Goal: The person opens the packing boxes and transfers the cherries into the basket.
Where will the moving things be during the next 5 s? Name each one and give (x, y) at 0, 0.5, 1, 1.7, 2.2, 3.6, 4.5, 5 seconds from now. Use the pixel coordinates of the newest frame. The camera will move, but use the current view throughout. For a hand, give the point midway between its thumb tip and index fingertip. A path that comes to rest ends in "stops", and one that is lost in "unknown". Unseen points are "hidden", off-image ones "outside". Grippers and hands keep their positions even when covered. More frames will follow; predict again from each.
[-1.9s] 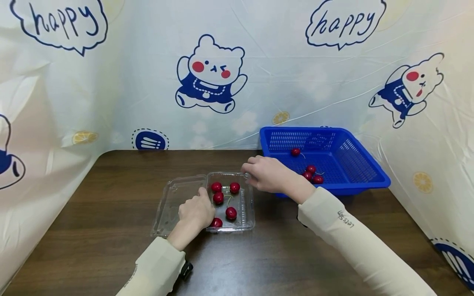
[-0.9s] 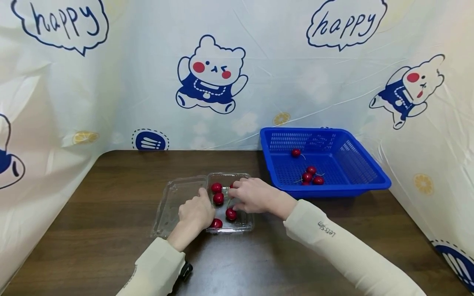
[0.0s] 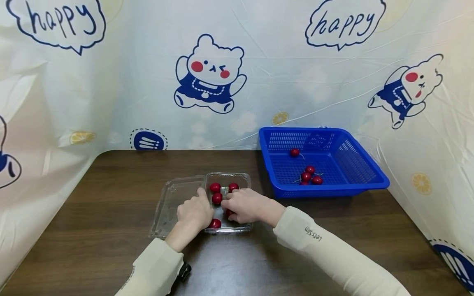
red cherry: (229, 215) (226, 214) hidden hidden hidden (237, 191) (247, 179) (255, 170)
right hand: (221, 216) (220, 217) (220, 216) (221, 216) (222, 214) (226, 194) (235, 183) (244, 174)

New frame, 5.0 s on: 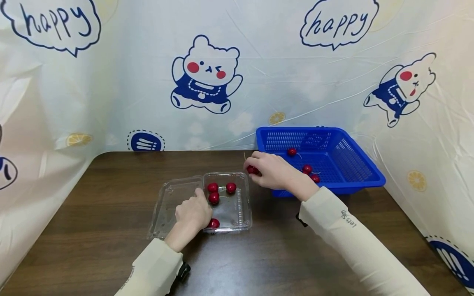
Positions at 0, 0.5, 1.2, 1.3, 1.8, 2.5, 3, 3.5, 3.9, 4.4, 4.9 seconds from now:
red cherry: (252, 169) (260, 163) (272, 155) (275, 154) (288, 154) (301, 155) (307, 158) (312, 162) (314, 165) (314, 165) (313, 172)
right hand: (241, 173) (248, 166) (260, 159) (262, 158) (276, 157) (290, 159) (296, 161) (302, 165) (303, 167) stops

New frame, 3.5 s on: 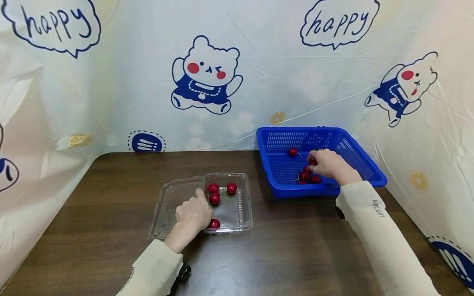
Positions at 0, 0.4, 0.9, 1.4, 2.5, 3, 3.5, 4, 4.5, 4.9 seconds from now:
red cherry: (313, 162) (314, 165) (314, 165) (314, 172) (317, 179) stops
right hand: (302, 165) (304, 167) (304, 168) (304, 169) (305, 168) (302, 166) (296, 162) (279, 158) (259, 163) (242, 174)

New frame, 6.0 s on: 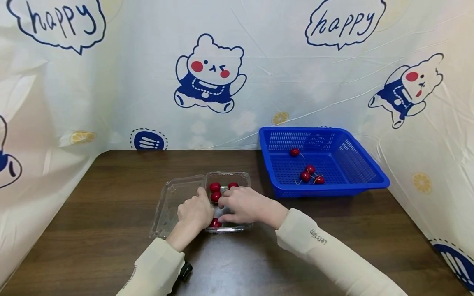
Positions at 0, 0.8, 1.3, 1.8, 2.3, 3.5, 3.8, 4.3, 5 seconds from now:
red cherry: (216, 223) (217, 220) (219, 216) (223, 213) (223, 214) (224, 212) (225, 209) (226, 205) (232, 194)
right hand: (214, 216) (208, 224) (211, 218) (215, 215) (216, 214) (216, 214) (217, 213) (216, 209) (220, 197)

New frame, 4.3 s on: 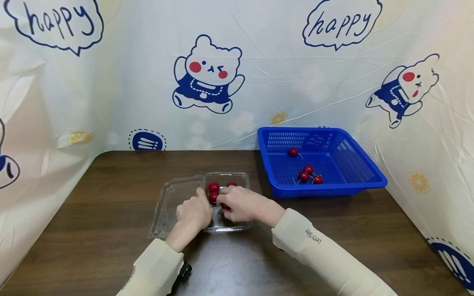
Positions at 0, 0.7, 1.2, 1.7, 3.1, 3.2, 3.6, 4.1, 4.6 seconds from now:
red cherry: (225, 206) (230, 194) (238, 177) (252, 167) (298, 150) (300, 151) (307, 152) (311, 159) (309, 165)
right hand: (215, 209) (218, 197) (226, 182) (239, 170) (285, 154) (288, 154) (295, 155) (301, 162) (301, 169)

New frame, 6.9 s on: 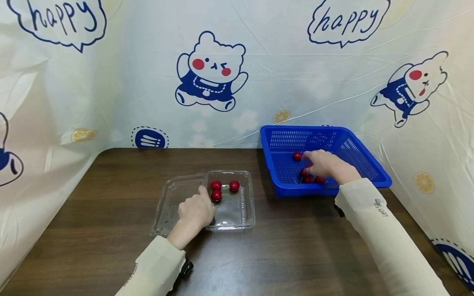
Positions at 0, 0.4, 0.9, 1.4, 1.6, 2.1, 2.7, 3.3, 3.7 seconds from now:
right hand: (297, 166) (288, 158) (269, 152) (244, 163) (235, 170) (229, 182) (225, 189) (225, 192) (225, 194)

